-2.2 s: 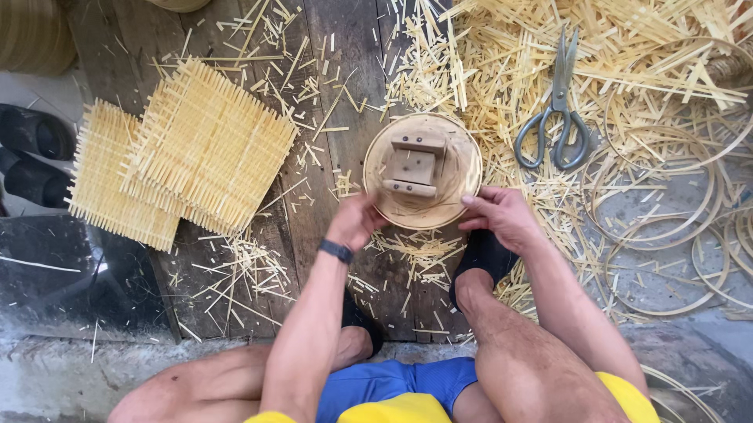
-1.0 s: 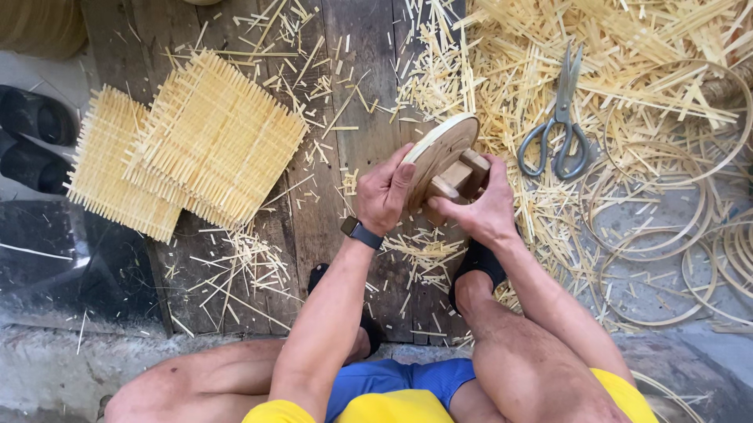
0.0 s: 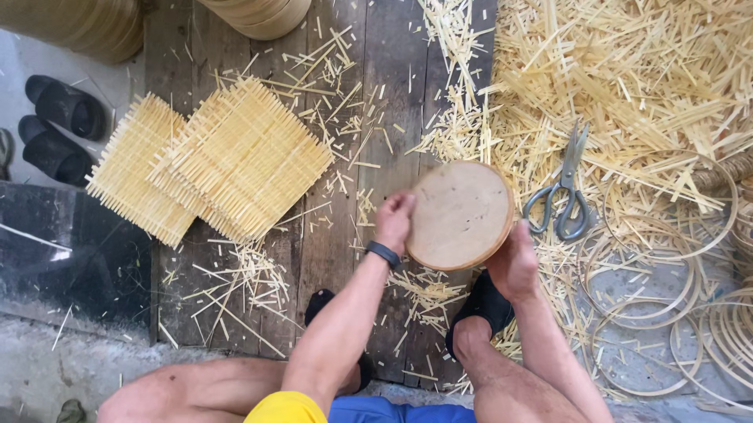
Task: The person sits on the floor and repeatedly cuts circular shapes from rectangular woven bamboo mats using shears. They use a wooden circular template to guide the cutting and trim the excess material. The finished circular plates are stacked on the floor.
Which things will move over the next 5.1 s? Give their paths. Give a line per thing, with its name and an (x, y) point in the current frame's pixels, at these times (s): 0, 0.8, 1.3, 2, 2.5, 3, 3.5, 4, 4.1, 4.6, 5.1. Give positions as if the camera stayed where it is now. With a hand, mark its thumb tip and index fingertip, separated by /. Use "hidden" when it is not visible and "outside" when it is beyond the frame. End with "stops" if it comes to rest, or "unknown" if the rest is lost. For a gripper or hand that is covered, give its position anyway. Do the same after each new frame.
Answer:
round wooden template with handle: (460, 216) (423, 194) hidden hidden hidden hidden hidden hidden hidden hidden hidden
woven bamboo mat: (251, 155) (235, 137) (423, 193) (420, 197) (427, 189) stops
thin bamboo hoop: (671, 206) (671, 206) (671, 206) (671, 206) outside (531, 215) (486, 320) (456, 265) (465, 204) (438, 222) (427, 178)
left hand: (414, 196)/(412, 196) (270, 180)/(268, 161) (398, 256)/(403, 232) (374, 200)/(365, 185) (344, 160)/(329, 143) (451, 174)/(488, 172) (416, 197)/(442, 251) (400, 182)/(425, 215) (358, 170)/(399, 178) (364, 154)/(356, 185) (371, 171)/(368, 159)
right hand: (513, 227)/(486, 208) (488, 231)/(477, 230) (475, 211)/(479, 203) (604, 218)/(610, 217) outside (506, 309)/(516, 269) (450, 267)/(462, 259) (467, 233)/(478, 207) (554, 202)/(526, 187) (525, 198)/(499, 215) (487, 187)/(494, 179)

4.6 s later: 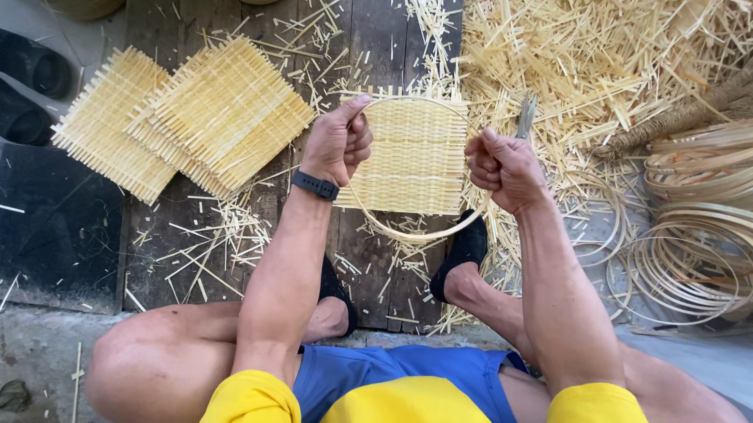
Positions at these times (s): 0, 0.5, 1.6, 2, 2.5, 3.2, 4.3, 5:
metal shears: (524, 129) (524, 129) (524, 129) (524, 129) (524, 129) (524, 129) (509, 159) (462, 184)
woven bamboo mat: (402, 153) (402, 153) (402, 153) (402, 153) (411, 141) (399, 155) (410, 157) (425, 159)
thin bamboo hoop: (418, 168) (396, 155) (400, 165) (397, 165) (413, 158) (399, 176) (393, 174) (407, 176)
left hand: (362, 95)/(354, 124) (347, 144)/(343, 134) (351, 156)/(347, 155) (351, 156)/(344, 152) (402, 104)/(400, 107) (398, 112)/(389, 123) (423, 172)/(390, 146) (432, 186)/(393, 142)
right hand: (491, 129)/(471, 149) (449, 153)/(453, 147) (449, 159)/(454, 156) (444, 160)/(452, 155) (376, 210)/(382, 165) (423, 109)/(417, 119) (495, 189)/(510, 186) (470, 199)/(490, 191)

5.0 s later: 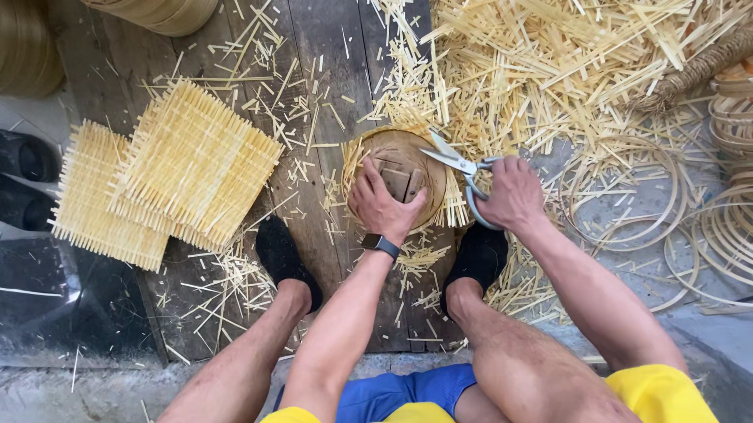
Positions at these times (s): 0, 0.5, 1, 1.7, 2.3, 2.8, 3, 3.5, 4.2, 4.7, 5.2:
round wooden template with handle: (398, 174) (409, 185) (399, 189) (404, 194) (400, 194) (396, 196) (396, 196) (388, 198) (387, 199) (390, 205) (390, 206)
metal shears: (468, 169) (481, 159) (478, 158) (472, 160) (449, 155) (459, 158) (453, 155) (442, 159) (447, 158) (443, 163) (444, 166)
woven bamboo mat: (400, 176) (408, 187) (399, 191) (404, 198) (397, 198) (393, 198) (393, 199) (387, 197) (387, 198) (391, 208) (391, 209)
thin bamboo hoop: (398, 177) (409, 186) (399, 191) (404, 198) (399, 197) (395, 198) (395, 198) (387, 199) (387, 200) (391, 208) (390, 209)
left hand: (424, 191)/(364, 156) (422, 209)/(384, 151) (433, 209)/(377, 160) (414, 232)/(413, 166) (431, 210)/(402, 166) (417, 231)/(422, 187) (413, 233)/(423, 187) (420, 213)/(385, 170) (410, 230)/(414, 186) (408, 225)/(428, 213) (408, 236)/(420, 235)
right hand: (476, 190)/(503, 173) (500, 164)/(514, 158) (493, 168)/(514, 157) (489, 163)/(507, 154) (482, 165)/(493, 150) (489, 157)/(497, 151) (479, 162)/(496, 147) (467, 172)/(484, 154) (469, 170)/(485, 150) (466, 177)/(482, 148) (460, 179)/(479, 148)

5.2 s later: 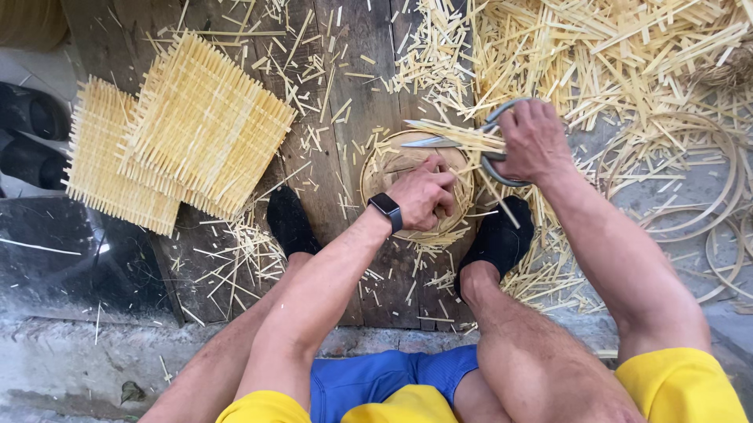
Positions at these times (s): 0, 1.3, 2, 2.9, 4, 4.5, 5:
round wooden template with handle: (415, 180) (431, 196) (430, 195) (435, 169) (503, 180) (543, 190) (445, 176)
metal shears: (480, 141) (587, 78) stops
woven bamboo mat: (415, 183) (432, 196) (430, 195) (435, 171) (389, 169) outside hidden
thin bamboo hoop: (415, 183) (432, 196) (430, 195) (435, 171) (389, 169) outside hidden
left hand: (432, 213)/(445, 213) (412, 152)/(404, 142) (381, 198)/(380, 195) (416, 212)/(412, 203) (342, 149)/(342, 151) outside (395, 149)/(401, 147)
right hand: (493, 155)/(519, 123) (473, 161)/(480, 162) (481, 192)/(485, 192) (480, 186)/(485, 185) (548, 190)/(519, 173) (589, 203)/(566, 181) (504, 168)/(468, 164)

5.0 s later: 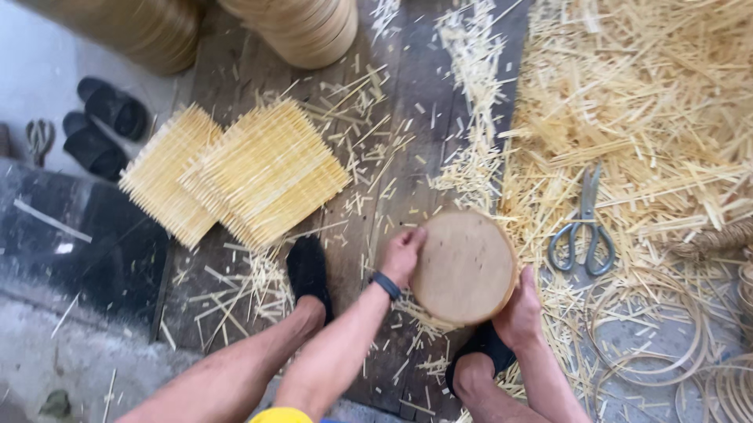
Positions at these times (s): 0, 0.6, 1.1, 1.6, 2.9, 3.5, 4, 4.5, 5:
round wooden template with handle: (462, 267) (435, 246) hidden hidden hidden hidden hidden hidden hidden
woven bamboo mat: (274, 168) (286, 164) (441, 234) (429, 238) (436, 226) stops
thin bamboo hoop: (647, 333) (647, 333) (647, 333) (647, 333) (512, 224) (447, 216) (439, 224) (441, 223) (444, 231)
left hand: (426, 232)/(429, 232) (303, 204)/(304, 184) (423, 305)/(436, 279) (383, 243)/(378, 229) (419, 201)/(435, 212) (376, 192)/(379, 204) (385, 216)/(382, 211) (386, 220)/(381, 215) (389, 227)/(385, 222)
right hand: (522, 270)/(489, 259) (495, 274)/(482, 277) (481, 257)/(485, 247) (479, 260)/(489, 256) (625, 273)/(607, 271) (509, 217)/(507, 219) (486, 232)/(493, 226) (484, 235)/(492, 228) (488, 244)/(495, 235)

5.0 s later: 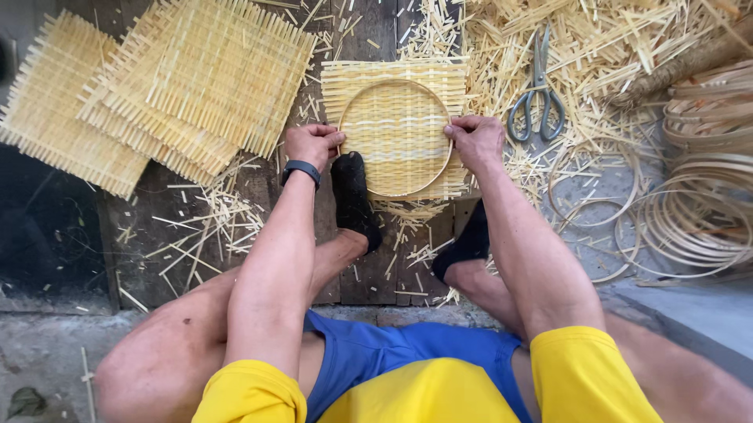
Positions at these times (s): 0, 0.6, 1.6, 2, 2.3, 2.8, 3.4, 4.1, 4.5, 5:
metal shears: (539, 87) (539, 87) (539, 87) (539, 87) (539, 87) (539, 87) (539, 87) (539, 87) (539, 87) (529, 114)
woven bamboo mat: (394, 129) (390, 133) (400, 132) (399, 131) (400, 132) (395, 151) (392, 161) (393, 161) (413, 126) (395, 158)
thin bamboo hoop: (394, 137) (391, 146) (402, 151) (402, 149) (400, 150) (394, 164) (391, 172) (393, 165) (408, 117) (384, 164)
left hand: (341, 134)/(335, 130) (367, 105)/(356, 86) (393, 92)/(389, 83) (391, 92)/(388, 86) (389, 84)/(384, 85) (389, 89)/(386, 96) (344, 99)/(334, 95) (344, 127)/(338, 128) (397, 119)/(392, 89) (390, 193)/(372, 167)
right hand: (448, 129)/(453, 120) (396, 186)/(400, 124) (389, 205)/(369, 155) (391, 201)/(369, 156) (391, 202)/(370, 159) (412, 97)/(408, 98) (362, 101)/(378, 109) (388, 85)/(406, 81) (597, 148)/(619, 122) (513, 154)/(537, 140)

